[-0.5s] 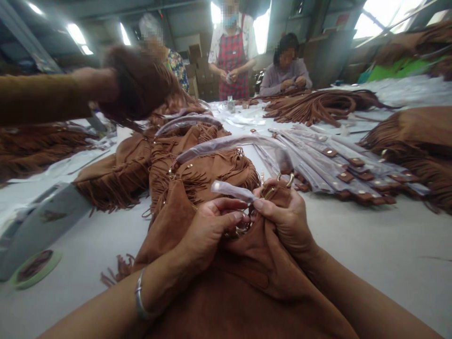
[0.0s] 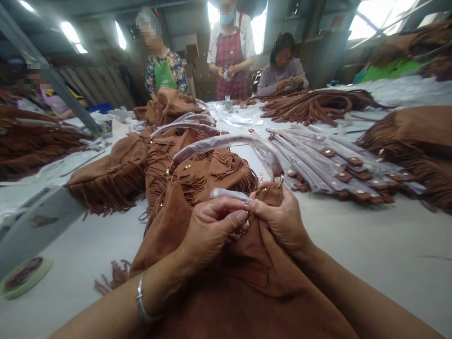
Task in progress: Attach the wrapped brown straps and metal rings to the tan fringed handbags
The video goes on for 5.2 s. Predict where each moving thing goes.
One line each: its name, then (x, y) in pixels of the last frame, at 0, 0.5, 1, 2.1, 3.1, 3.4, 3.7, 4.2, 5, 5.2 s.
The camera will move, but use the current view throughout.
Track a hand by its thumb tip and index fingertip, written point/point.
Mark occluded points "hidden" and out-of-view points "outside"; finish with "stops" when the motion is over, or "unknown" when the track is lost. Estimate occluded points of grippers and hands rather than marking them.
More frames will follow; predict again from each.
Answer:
tan fringed handbag: (230, 273) (230, 274) (227, 273) (227, 275) (227, 274) (226, 274) (232, 272) (218, 281) (223, 283) (222, 282)
left hand: (247, 214)/(248, 210) (248, 216)/(245, 218) (246, 214)/(244, 224) (241, 209)/(237, 224) (247, 216)/(244, 213) (239, 212)/(234, 200) (226, 230)/(229, 238) (158, 169)/(178, 183) (235, 212)/(232, 227) (236, 214)/(230, 221)
right hand: (248, 201)/(262, 188) (247, 203)/(260, 190) (246, 204)/(260, 190) (245, 210)/(256, 193) (248, 206)/(253, 195) (244, 214)/(249, 196) (252, 202)/(263, 187) (251, 207)/(258, 189) (254, 209)/(261, 187) (253, 210)/(259, 189)

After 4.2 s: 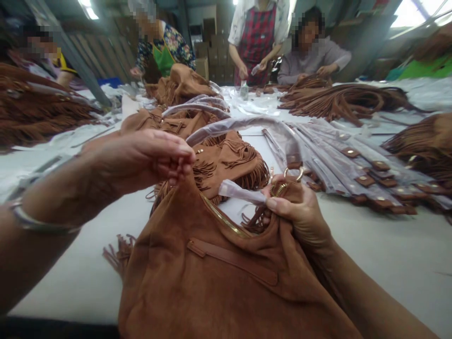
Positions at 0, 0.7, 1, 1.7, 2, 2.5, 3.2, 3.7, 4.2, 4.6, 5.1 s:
tan fringed handbag: (226, 268) (232, 271) (231, 270) (226, 265) (227, 267) (236, 258) (234, 253) (233, 247) (235, 259) (234, 261) (230, 261)
left hand: (171, 147)/(190, 165) (248, 202)/(243, 217) (250, 204)/(241, 211) (261, 195)/(254, 199) (260, 200)/(258, 204) (259, 218)/(256, 216) (252, 209)/(255, 204) (238, 206)/(244, 203) (254, 199)/(254, 200) (259, 196)/(257, 194) (245, 210)/(249, 212)
right hand: (267, 199)/(275, 182) (272, 201)/(280, 180) (271, 203)/(278, 181) (254, 211)/(260, 188) (255, 205)/(264, 190) (260, 199)/(267, 188) (260, 196)/(261, 192) (266, 193)/(264, 184) (266, 190)/(268, 179) (266, 191)/(265, 181) (267, 191)/(264, 181)

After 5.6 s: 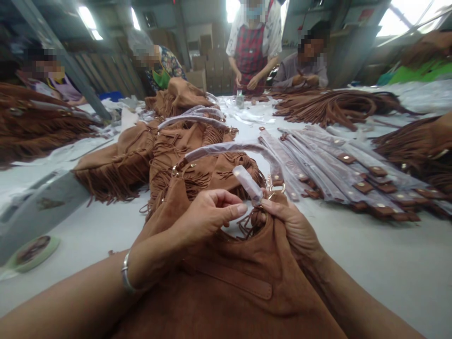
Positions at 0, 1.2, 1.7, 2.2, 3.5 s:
left hand: (250, 206)/(243, 207) (260, 208)/(247, 213) (254, 208)/(243, 212) unknown
right hand: (261, 201)/(261, 189) (255, 210)/(252, 202) (246, 221)/(243, 213) (250, 214)/(257, 200) (253, 204)/(255, 205)

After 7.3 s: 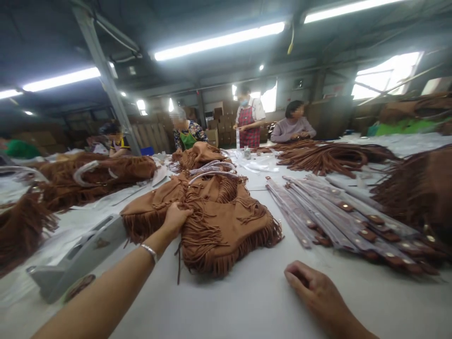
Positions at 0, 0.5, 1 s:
tan fringed handbag: (222, 226) (222, 243) (222, 270)
right hand: (288, 271)/(291, 282) (299, 289)/(293, 287) (351, 256)/(337, 253)

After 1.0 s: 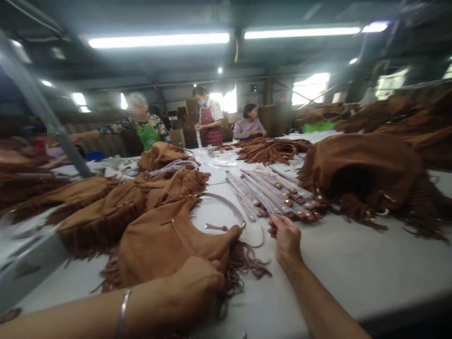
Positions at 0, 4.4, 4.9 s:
tan fringed handbag: (173, 250) (166, 222) (166, 222)
left hand: (211, 291)/(209, 298) outside outside

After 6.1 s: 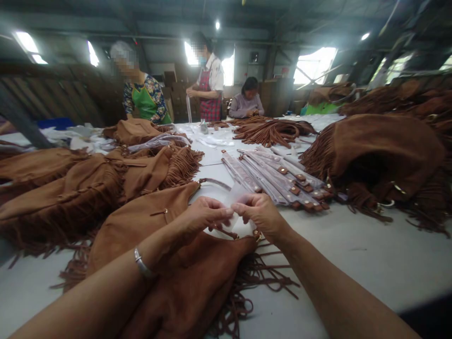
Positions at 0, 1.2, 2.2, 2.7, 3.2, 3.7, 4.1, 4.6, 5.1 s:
tan fringed handbag: (169, 264) (172, 247) (173, 246) (174, 240) (171, 253) (173, 254) (166, 257) (151, 259) (163, 263)
small clear plastic sleeve: (237, 200) (206, 200) (216, 202) (218, 202) (215, 201) (214, 203) (202, 194) (207, 193) (217, 212)
left hand: (235, 206)/(231, 218) (208, 194)/(207, 194) (219, 198)/(219, 199) (231, 208)/(228, 205) (227, 206)/(224, 205) (227, 210)/(225, 208) (217, 199)/(214, 199) (218, 206)/(219, 203) (233, 228)/(229, 227)
right hand: (232, 201)/(236, 209) (225, 228)/(227, 233) (223, 216)/(230, 235) (234, 234)/(234, 238) (243, 252)/(236, 243) (241, 238)/(247, 246) (231, 233)/(241, 236) (220, 218)/(226, 232) (234, 234)/(230, 233)

